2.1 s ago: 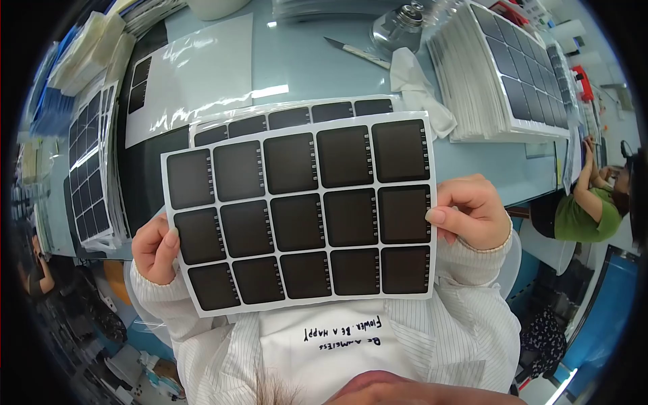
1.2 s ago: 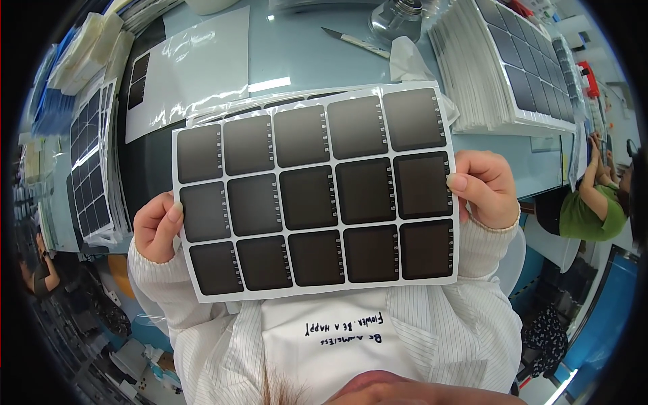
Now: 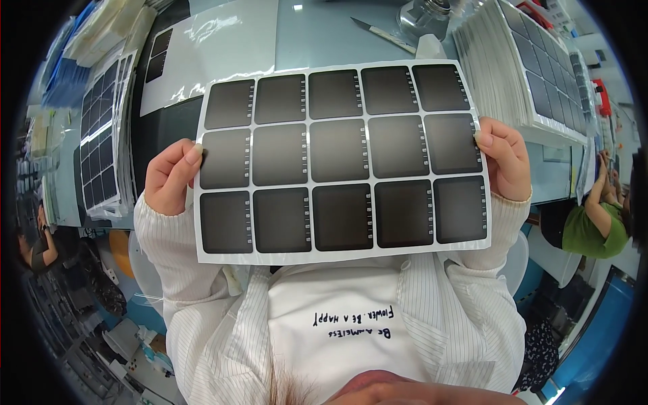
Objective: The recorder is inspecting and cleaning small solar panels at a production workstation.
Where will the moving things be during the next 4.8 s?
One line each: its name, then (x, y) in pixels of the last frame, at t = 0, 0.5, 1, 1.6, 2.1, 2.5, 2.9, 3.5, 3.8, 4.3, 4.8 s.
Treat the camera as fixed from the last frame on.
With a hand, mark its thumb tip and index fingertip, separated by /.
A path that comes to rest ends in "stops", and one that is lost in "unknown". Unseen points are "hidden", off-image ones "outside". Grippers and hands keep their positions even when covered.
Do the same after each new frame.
white sheet of fifteen dark panels: (338, 151) (352, 130) (348, 87) (392, 19) (507, 73) (560, 81) (548, 75) stops
left hand: (192, 150)/(194, 173) (194, 152)/(191, 171) (160, 141)/(157, 156) (112, 90)/(115, 105) (408, 10)/(373, 32) (518, 37)/(494, 42) (498, 51)/(465, 56) (404, 115)/(407, 75) (402, 114)/(404, 75) (409, 115)/(410, 81) (405, 113)/(408, 83)
right hand: (483, 134)/(480, 149) (493, 135)/(491, 148) (515, 124)/(508, 133) (582, 115)/(571, 100) (593, 126)/(586, 123) (601, 103)/(595, 105) (588, 90)/(583, 94) (610, 114)/(605, 112) (535, 122)/(541, 111) (434, 87)/(430, 74) (435, 90)/(434, 79)

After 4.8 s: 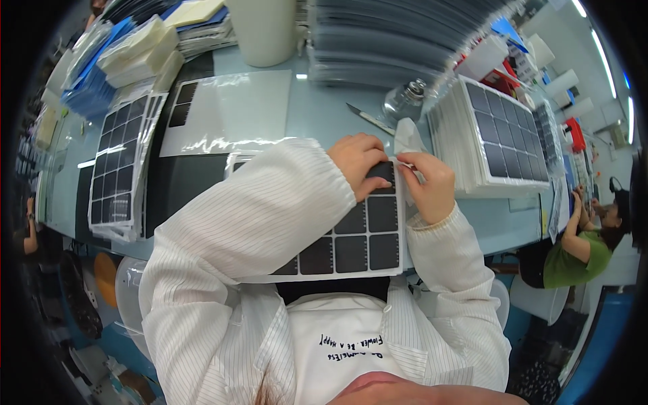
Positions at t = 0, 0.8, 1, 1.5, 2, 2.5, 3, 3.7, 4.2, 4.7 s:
white sheet of fifteen dark panels: (329, 225) (328, 224) (323, 222) (321, 207) (333, 198) (324, 210) (312, 218) (307, 224) (306, 239) (299, 245)
clear protective film: (329, 225) (334, 220) (330, 219) (201, 271) (147, 327) (142, 302) stops
left hand: (381, 186)/(385, 161) (382, 174)/(387, 169) (378, 180)/(383, 174) (165, 267)/(169, 270) (90, 334)/(103, 336) (105, 275)/(108, 277) (219, 201)/(215, 211) (215, 224)/(208, 232) (202, 235)/(200, 243) (195, 237)/(193, 246)
right hand: (406, 165)/(405, 157) (397, 154)/(393, 156) (394, 155)/(390, 159) (398, 152)/(396, 156) (407, 147)/(405, 152) (404, 155)/(400, 155) (398, 173)/(396, 168) (397, 216)/(403, 229) (416, 233)/(417, 246) (416, 240)/(418, 253)

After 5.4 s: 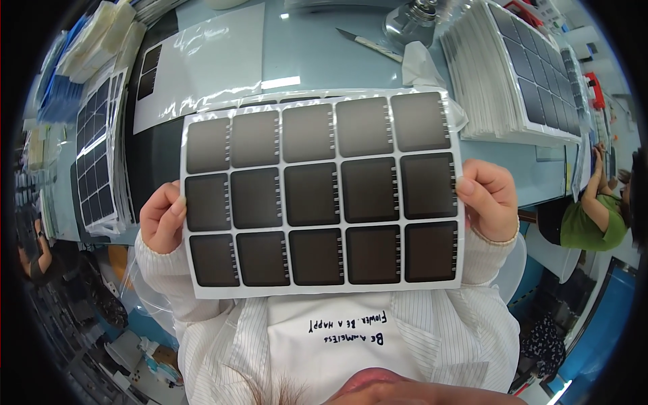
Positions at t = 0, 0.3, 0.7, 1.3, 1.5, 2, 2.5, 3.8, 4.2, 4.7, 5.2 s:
white sheet of fifteen dark panels: (312, 193) (317, 192) (316, 180) (326, 152) (338, 121) (443, 64) (547, 49) (540, 73) stops
white sheet of fifteen dark panels: (299, 99) (299, 99) (299, 99) (299, 99) (299, 99) (299, 99) (299, 99) (299, 99) (299, 99) (299, 99) (323, 171)
left hand: (177, 202)/(181, 215) (183, 197)/(185, 211) (183, 185)/(184, 200) (171, 189)/(171, 201) (154, 177)/(151, 190) (142, 121)/(134, 139) outside (390, 128)/(395, 93) (395, 128)/(396, 95) (399, 127)/(401, 89) (399, 119)/(402, 112)
right hand: (459, 180)/(458, 202) (477, 176)/(473, 195) (473, 153)/(468, 172) (489, 153)/(484, 166) (510, 149)/(502, 155) (569, 138)/(559, 132) (603, 108)/(596, 98) (593, 134)/(595, 126) (420, 123)/(421, 100) (415, 109)/(420, 98) (405, 86)/(400, 99)

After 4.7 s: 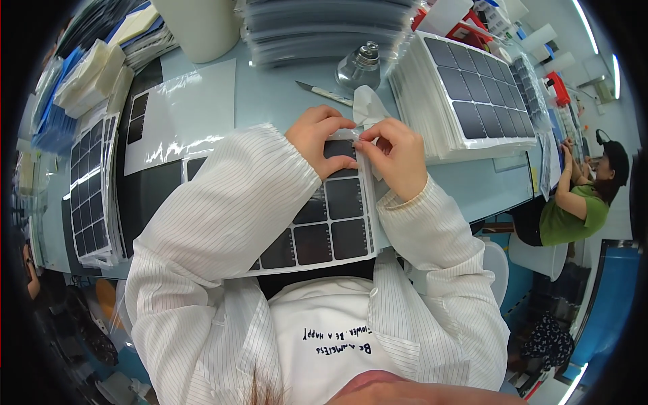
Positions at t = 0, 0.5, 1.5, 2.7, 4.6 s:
white sheet of fifteen dark panels: (294, 210) (291, 210) (289, 211) (297, 240) (292, 227)
clear protective film: (294, 210) (294, 208) (157, 322) (136, 314) (136, 314)
left hand: (351, 163)/(350, 130) (346, 156)/(348, 150) (129, 348)/(133, 353) (189, 224)/(184, 230) (188, 216)/(181, 220)
right hand: (363, 145)/(367, 135) (352, 127)/(350, 139) (358, 128)/(356, 141) (368, 188)/(386, 180) (393, 92)/(395, 79)

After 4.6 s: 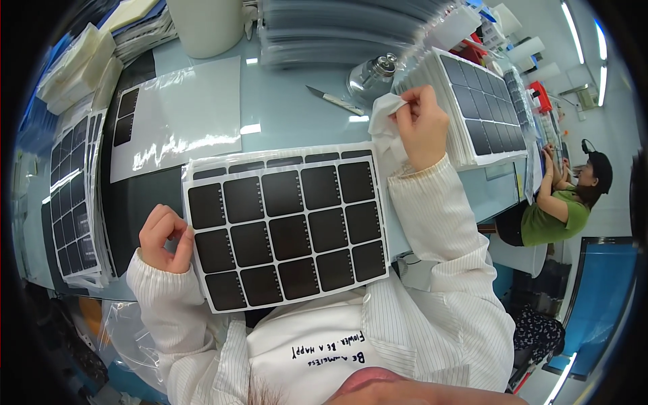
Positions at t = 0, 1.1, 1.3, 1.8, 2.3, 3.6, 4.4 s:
white wiping cloth: (388, 124) (399, 111) (403, 59) (406, 57) (264, 184) (260, 191) (276, 191)
right hand: (401, 105)/(404, 92) (416, 76)/(399, 75) (403, 76)/(398, 68) (408, 77)/(403, 66) (287, 203)/(284, 201) (285, 200)/(275, 200) (300, 199)/(290, 199)

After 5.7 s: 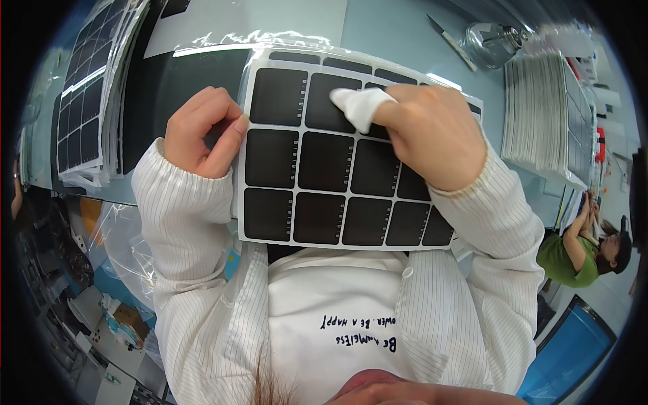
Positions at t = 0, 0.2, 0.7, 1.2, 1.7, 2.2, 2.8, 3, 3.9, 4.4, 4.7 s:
white sheet of fifteen dark panels: (373, 167) (372, 167) (370, 168) (371, 167) (370, 165) (362, 160) (329, 162) (375, 173) (392, 181) (386, 178) (391, 170)
white wiping cloth: (361, 105) (348, 98) (354, 105) (363, 107) (361, 90) (517, 97) (514, 119) stops
left hand: (238, 123)/(229, 126) (235, 124)/(226, 127) (235, 124)/(226, 128) (236, 122)/(227, 126) (234, 126)/(225, 128) (231, 126)/(220, 132) (207, 120)/(197, 132) (224, 140)/(211, 148) (224, 176)/(210, 184) (208, 158)/(203, 178) (211, 148)/(207, 171)
right hand: (398, 117)/(370, 110) (395, 110)/(364, 104) (393, 118)/(360, 108) (396, 117)/(366, 106) (396, 105)/(376, 100) (510, 106)/(518, 92) (470, 178)/(478, 160) (470, 180)/(475, 162) (493, 193)/(488, 208) (496, 182)/(491, 198) (504, 173)/(495, 189)

